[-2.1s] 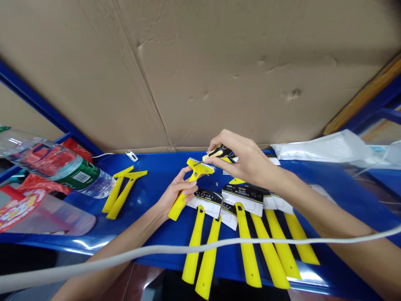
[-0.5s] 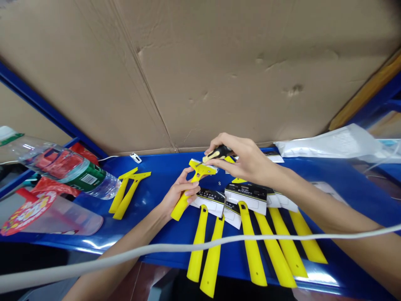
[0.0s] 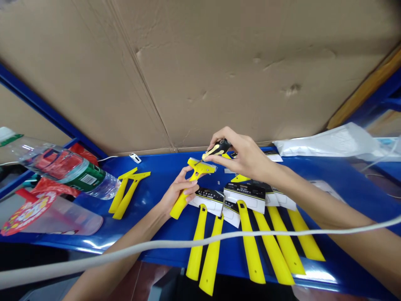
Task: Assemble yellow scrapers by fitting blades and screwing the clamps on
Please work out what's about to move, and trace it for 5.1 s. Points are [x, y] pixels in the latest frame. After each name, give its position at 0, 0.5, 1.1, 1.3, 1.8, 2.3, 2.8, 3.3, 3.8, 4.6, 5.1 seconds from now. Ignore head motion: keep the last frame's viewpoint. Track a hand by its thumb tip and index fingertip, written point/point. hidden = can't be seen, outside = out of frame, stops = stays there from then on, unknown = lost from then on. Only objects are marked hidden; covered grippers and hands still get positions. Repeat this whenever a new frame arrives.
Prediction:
black and yellow screwdriver: [217, 150] [227, 143] [225, 143] [224, 145] [223, 148] [220, 148] [224, 149] [224, 154] [222, 150] stops
left hand: [198, 183]/[193, 169] [192, 177]/[188, 163] [192, 177]/[188, 163] [192, 177]/[187, 164] [197, 181]/[190, 166] [195, 179]/[188, 167] [196, 179]/[189, 166] stops
right hand: [206, 159]/[213, 147] [214, 150]/[223, 139] [215, 150]/[221, 141] [214, 151]/[220, 142] [213, 157]/[213, 147] [216, 155]/[212, 147] [214, 153]/[220, 148] [222, 161]/[218, 157] [217, 158]/[217, 151] [217, 160]/[212, 154] [216, 160]/[215, 147]

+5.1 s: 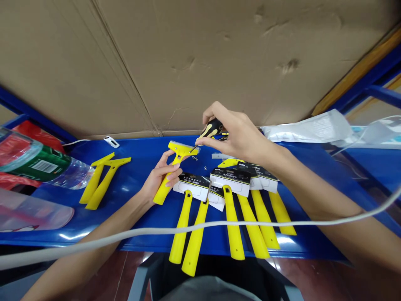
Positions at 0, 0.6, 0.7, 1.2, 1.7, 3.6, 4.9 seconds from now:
yellow scraper with blade: [171, 171] [171, 171] [171, 171] [170, 169] [169, 169] [170, 173] [160, 169]
black and yellow screwdriver: [209, 132] [208, 131] [207, 132] [208, 131] [208, 133] [210, 128] [237, 119]
left hand: [181, 166]/[176, 151] [181, 167]/[176, 152] [180, 167]/[176, 152] [179, 165]/[174, 151] [179, 166]/[175, 150] [179, 169]/[175, 153] [160, 172]/[175, 125]
right hand: [201, 143]/[201, 128] [201, 143]/[198, 127] [201, 143]/[196, 128] [200, 142]/[200, 132] [200, 142]/[200, 131] [202, 141]/[199, 129] [207, 132]/[204, 120]

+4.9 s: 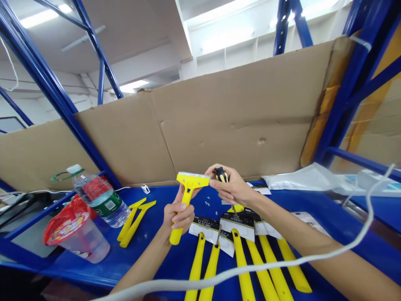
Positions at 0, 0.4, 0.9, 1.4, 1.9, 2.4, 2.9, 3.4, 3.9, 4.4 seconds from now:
yellow scraper with blade: [185, 203] [188, 206] [194, 184] [210, 163] [201, 160] [178, 154] [193, 156] [193, 153] [214, 169] [219, 172]
black and yellow screwdriver: [222, 176] [226, 176] [246, 164] [243, 178] [242, 179] [229, 179] [229, 169] [230, 168] [234, 165] [240, 163]
black and white packaging card: hidden hidden [234, 186] [234, 186] [230, 185] [202, 186] [207, 169] [213, 162] [212, 156] [217, 153]
left hand: [184, 206]/[193, 179] [190, 213]/[198, 184] [201, 187]/[190, 171] [219, 161]/[210, 150] [200, 141]/[207, 140] [178, 142]/[176, 150] [185, 137]/[190, 149] [185, 144]/[190, 142] [208, 159]/[210, 153] [207, 151]/[214, 154]
right hand: [207, 183]/[208, 176] [211, 185]/[212, 178] [239, 172]/[239, 169] [240, 186]/[240, 182] [235, 187]/[236, 184] [218, 186]/[225, 186] [213, 176]/[218, 173] [217, 166]/[222, 172] [217, 161]/[222, 166] [219, 158]/[227, 156]

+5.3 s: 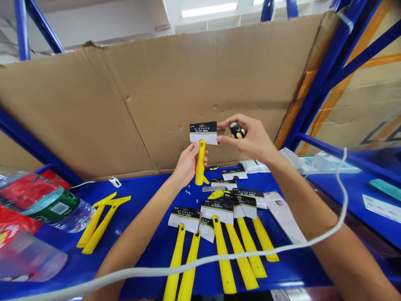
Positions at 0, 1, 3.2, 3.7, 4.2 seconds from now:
yellow scraper with blade: [201, 156] [210, 173] [161, 260] [161, 257] [161, 257]
black and yellow screwdriver: [237, 131] [244, 137] [332, 231] stops
black and white packaging card: [204, 134] [211, 147] [171, 221] stops
yellow scraper body: [103, 223] [103, 223] [103, 223] [103, 223] [123, 205]
left hand: [201, 140]/[203, 145] [217, 158]/[226, 163] [165, 224]/[156, 209] [123, 216]/[118, 209] [129, 201]/[128, 189]
right hand: [215, 139]/[222, 128] [222, 153]/[225, 139] [303, 234]/[311, 219] unknown

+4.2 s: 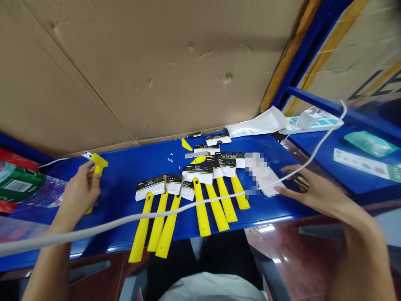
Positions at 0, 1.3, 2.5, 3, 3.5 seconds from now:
yellow scraper body: [95, 178] [189, 196] stops
thin metal blade: [196, 155] [196, 155] [196, 155] [198, 156] [191, 165]
left hand: [102, 174]/[99, 162] [182, 167]/[178, 168] [196, 156]/[195, 153] [197, 158]/[196, 155] [190, 167]/[190, 166]

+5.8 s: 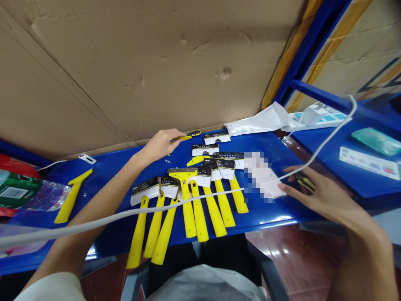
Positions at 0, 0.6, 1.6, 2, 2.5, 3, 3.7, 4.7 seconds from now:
black and yellow screwdriver: [305, 182] [300, 178] [282, 169] [282, 169] [296, 181] [289, 175] [282, 172] hidden
yellow clamp plate: [184, 138] [185, 145] [182, 147] [181, 149] [169, 158] [170, 158] [173, 159] [180, 167]
left hand: [183, 140]/[188, 138] [188, 149]/[190, 143] [185, 150]/[189, 145] [185, 152]/[189, 147] [175, 157]/[177, 148] [175, 161]/[177, 151] [175, 162]/[178, 155] [180, 171]/[182, 163]
right hand: [279, 183]/[285, 173] [275, 179]/[282, 171] [263, 173]/[270, 166] [264, 174]/[270, 167] [276, 185]/[275, 170] [270, 181]/[272, 170] [264, 177]/[271, 164] unknown

